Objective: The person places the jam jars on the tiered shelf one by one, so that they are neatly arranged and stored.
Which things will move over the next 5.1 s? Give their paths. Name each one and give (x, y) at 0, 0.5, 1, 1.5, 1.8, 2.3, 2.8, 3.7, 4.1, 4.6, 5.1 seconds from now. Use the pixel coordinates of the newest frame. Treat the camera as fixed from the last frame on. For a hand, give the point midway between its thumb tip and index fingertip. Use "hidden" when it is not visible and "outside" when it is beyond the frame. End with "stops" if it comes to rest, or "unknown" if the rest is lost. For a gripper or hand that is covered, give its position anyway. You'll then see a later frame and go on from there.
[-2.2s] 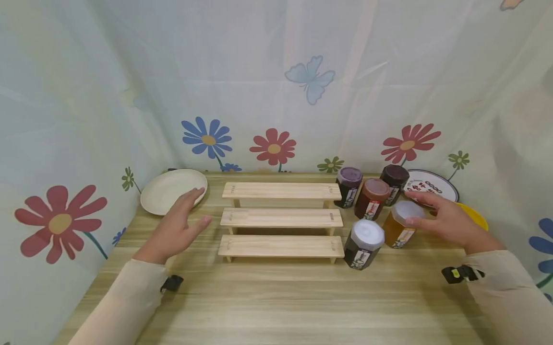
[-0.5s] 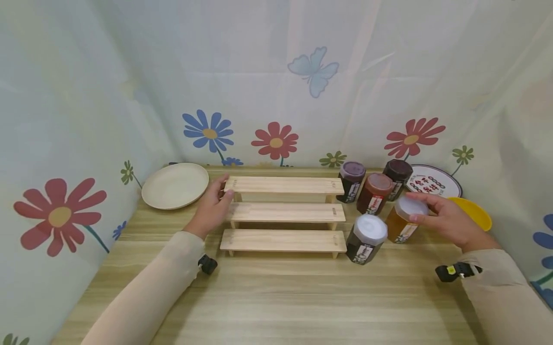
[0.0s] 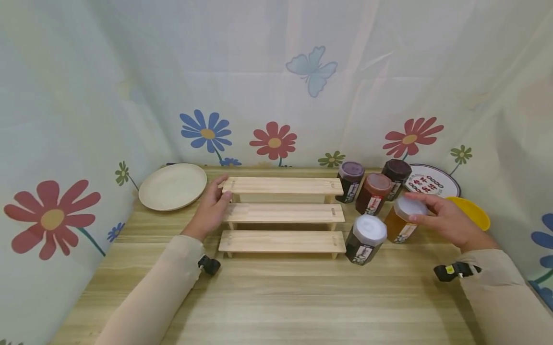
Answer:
amber jam jar with white lid: (404, 219) (404, 219) (404, 219) (404, 220) (406, 219) (422, 214) (433, 194) (375, 175) (350, 171) (341, 173) (340, 174)
right hand: (396, 204) (396, 204) (397, 204) (396, 207) (397, 207) (415, 197) (429, 176) (368, 155) (342, 153) (334, 156) (333, 155)

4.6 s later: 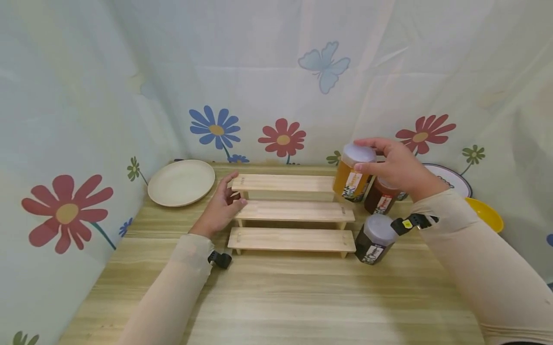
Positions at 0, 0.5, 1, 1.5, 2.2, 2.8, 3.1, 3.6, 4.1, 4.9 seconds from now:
amber jam jar with white lid: (353, 172) (353, 173) (349, 168) (342, 166) (335, 165) (328, 165) (325, 164) (320, 164) (316, 164) (315, 163)
right hand: (346, 154) (346, 153) (341, 150) (335, 148) (327, 148) (321, 148) (317, 147) (313, 147) (309, 148) (307, 148)

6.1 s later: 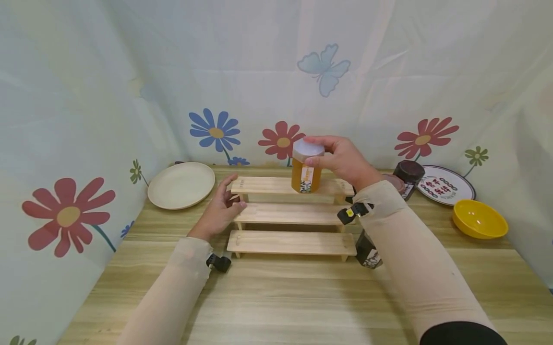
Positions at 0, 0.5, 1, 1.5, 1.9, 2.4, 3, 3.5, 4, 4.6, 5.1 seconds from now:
amber jam jar with white lid: (307, 166) (301, 167) (296, 169) stops
right hand: (299, 150) (292, 151) (289, 155) (287, 154) (288, 153) (289, 150) (293, 151) (291, 151) (289, 150) (292, 149) (294, 148)

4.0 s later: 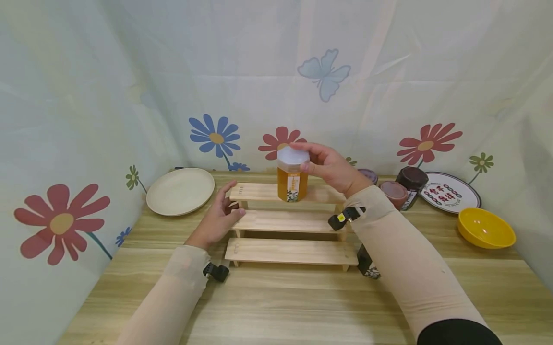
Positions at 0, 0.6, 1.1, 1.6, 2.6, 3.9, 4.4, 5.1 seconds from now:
amber jam jar with white lid: (292, 173) (292, 173) (292, 174) (291, 174) (286, 174) (283, 175) (280, 175) (277, 176)

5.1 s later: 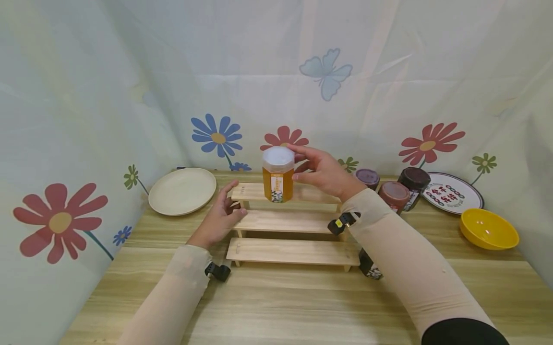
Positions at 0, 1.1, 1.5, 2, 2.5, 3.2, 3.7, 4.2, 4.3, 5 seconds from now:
amber jam jar with white lid: (278, 174) (275, 174) (274, 173) (273, 173) (272, 174) (267, 173) (264, 172) stops
right hand: (283, 162) (283, 163) (281, 163) (278, 161) (276, 164) (275, 166) (272, 168) stops

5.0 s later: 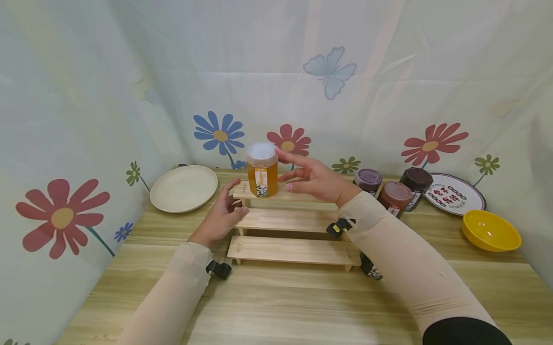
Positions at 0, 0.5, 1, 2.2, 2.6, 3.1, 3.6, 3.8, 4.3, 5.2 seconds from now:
dark jam jar with white lid: (370, 266) (370, 266) (370, 266) (370, 266) (370, 266) (370, 266) (370, 266) (370, 266) (376, 248) (375, 230)
right hand: (275, 168) (274, 168) (272, 171) (297, 174) (331, 199) (358, 223) (367, 233) (369, 238) (370, 237) (375, 215)

